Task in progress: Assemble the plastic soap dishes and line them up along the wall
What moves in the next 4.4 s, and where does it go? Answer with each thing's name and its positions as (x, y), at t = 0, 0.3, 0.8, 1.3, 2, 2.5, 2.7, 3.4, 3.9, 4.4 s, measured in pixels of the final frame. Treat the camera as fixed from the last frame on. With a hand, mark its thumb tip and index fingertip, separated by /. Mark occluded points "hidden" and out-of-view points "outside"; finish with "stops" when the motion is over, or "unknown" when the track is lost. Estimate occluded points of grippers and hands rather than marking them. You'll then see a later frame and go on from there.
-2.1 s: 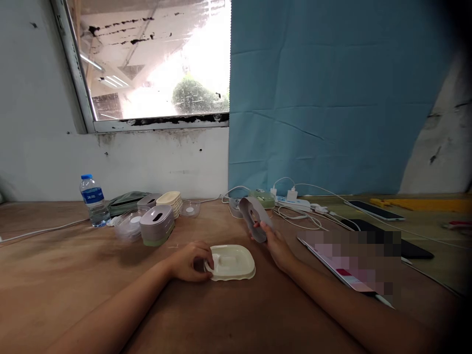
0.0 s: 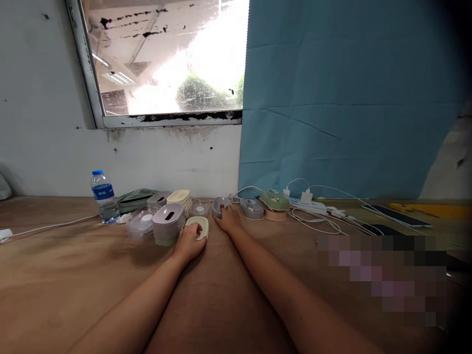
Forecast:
gray slotted soap dish tray: (252, 208) (252, 208) (250, 206) (252, 211) (259, 219) (253, 265) (252, 265) (263, 265) stops
clear soap dish lid: (252, 204) (252, 204) (249, 202) (251, 205) (258, 213) (253, 254) (252, 253) (277, 236) (208, 198) (207, 203)
left hand: (204, 237)/(202, 234) (204, 237)/(202, 234) (204, 237)/(202, 234) (204, 237)/(202, 234) (205, 237)/(203, 233) (233, 278)/(234, 245) (232, 274)/(233, 242) (246, 262)/(262, 260) (209, 204)/(212, 206) (206, 208)/(208, 205)

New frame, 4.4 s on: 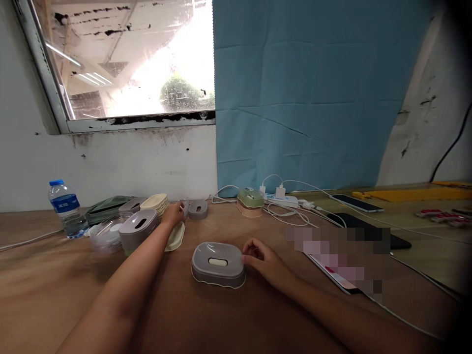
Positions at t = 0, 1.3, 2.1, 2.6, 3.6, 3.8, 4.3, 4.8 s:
gray slotted soap dish tray: (218, 264) (204, 257) (230, 225) (234, 219) (204, 200) (199, 201) stops
cream soap dish base: (218, 283) (200, 276) (204, 269) (205, 267) (168, 227) (169, 228) (169, 225) (173, 226)
left hand: (182, 211)/(185, 208) (187, 273)/(187, 242) (191, 295)/(192, 259) (189, 288)/(198, 281) (179, 243)/(181, 239) stops
right hand: (242, 257)/(244, 254) (222, 282)/(210, 254) (241, 236)/(231, 231) (242, 235)/(234, 226) (199, 208)/(205, 202) (195, 204)/(200, 201) (193, 208)/(199, 203) (193, 213)/(199, 206)

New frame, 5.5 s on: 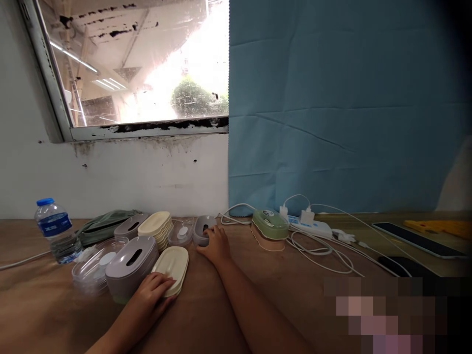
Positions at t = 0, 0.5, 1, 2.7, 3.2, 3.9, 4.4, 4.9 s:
green slotted soap dish tray: (271, 225) (271, 225) (268, 224) outside outside stops
clear soap dish lid: (271, 219) (271, 219) (269, 217) (208, 294) (195, 258) (186, 231) stops
left hand: (173, 297)/(178, 283) (173, 298)/(177, 285) (171, 298)/(176, 282) (178, 291)/(182, 268) unknown
right hand: (199, 246)/(204, 234) (214, 232)/(217, 221) (263, 229)/(280, 215) outside/(248, 301) outside/(241, 318) outside/(239, 333) outside/(239, 335) outside/(239, 336)

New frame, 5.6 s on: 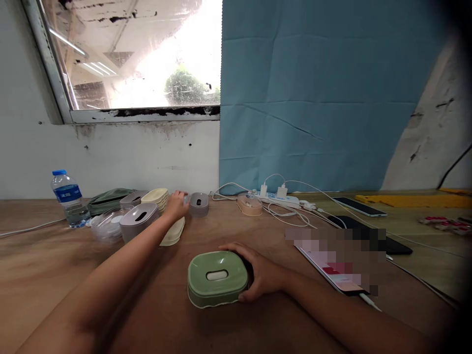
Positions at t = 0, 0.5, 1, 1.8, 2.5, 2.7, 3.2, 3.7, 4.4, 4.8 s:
green slotted soap dish tray: (217, 277) (213, 266) (215, 258) (219, 228) (221, 210) (202, 197) (191, 197) stops
cream soap dish base: (215, 304) (220, 285) (225, 285) (217, 257) (168, 223) stops
left hand: (190, 203)/(188, 198) (209, 289)/(203, 245) (208, 278)/(201, 241) (201, 280)/(209, 273) (176, 234)/(176, 234) (176, 234)/(177, 232) (174, 242)/(178, 229) (176, 239)/(178, 228) (175, 241)/(177, 226) (177, 242)/(181, 224)
right hand: (243, 304)/(221, 250) (239, 283)/(228, 261) (240, 276)/(230, 254) unknown

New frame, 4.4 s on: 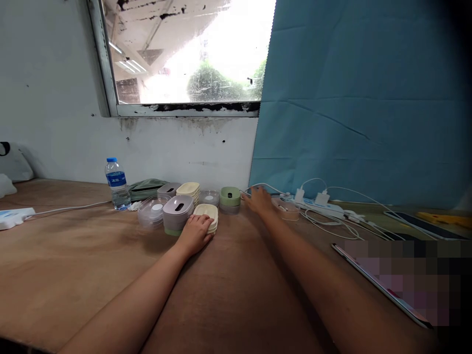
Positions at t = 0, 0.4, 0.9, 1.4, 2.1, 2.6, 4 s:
peach slotted soap dish tray: (288, 209) (280, 208) (281, 210) (265, 272) (269, 274) (269, 273) (256, 260)
clear soap dish lid: (287, 205) (280, 203) (282, 204) (263, 259) (267, 243) (281, 239) (210, 197)
cream soap dish base: hidden hidden (279, 217) (264, 294) (268, 298) (268, 296) (258, 279)
left hand: (213, 234)/(215, 221) (218, 236)/(221, 219) (221, 237)/(228, 224) (247, 284)/(251, 243) (244, 292)/(242, 236) (248, 291)/(246, 243) (245, 276)/(247, 258)
right hand: (244, 196)/(252, 190) (280, 209)/(284, 203) (289, 206)/(288, 204) (289, 291)/(269, 263) (297, 253)/(282, 243) (301, 235)/(299, 231) (213, 195)/(215, 191)

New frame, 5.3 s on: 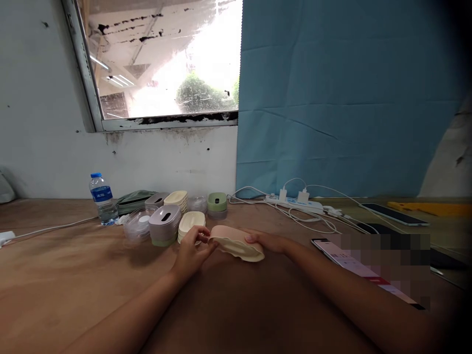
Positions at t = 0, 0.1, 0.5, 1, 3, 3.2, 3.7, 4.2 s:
peach slotted soap dish tray: (235, 236) (237, 230) (235, 228) (244, 218) hidden (256, 213) (253, 211) (229, 188)
cream soap dish base: (238, 250) (239, 244) (236, 245) (242, 265) (193, 218) stops
left hand: (216, 241)/(210, 234) (213, 238)/(209, 234) (209, 237)/(204, 225) (217, 264)/(219, 244) (203, 227)/(199, 223) (203, 229)/(201, 225) (223, 266)/(223, 268) (221, 263)/(220, 266)
right hand: (244, 237)/(231, 235) (246, 232)/(235, 236) (243, 226)/(236, 243) (251, 220)/(251, 222) unknown

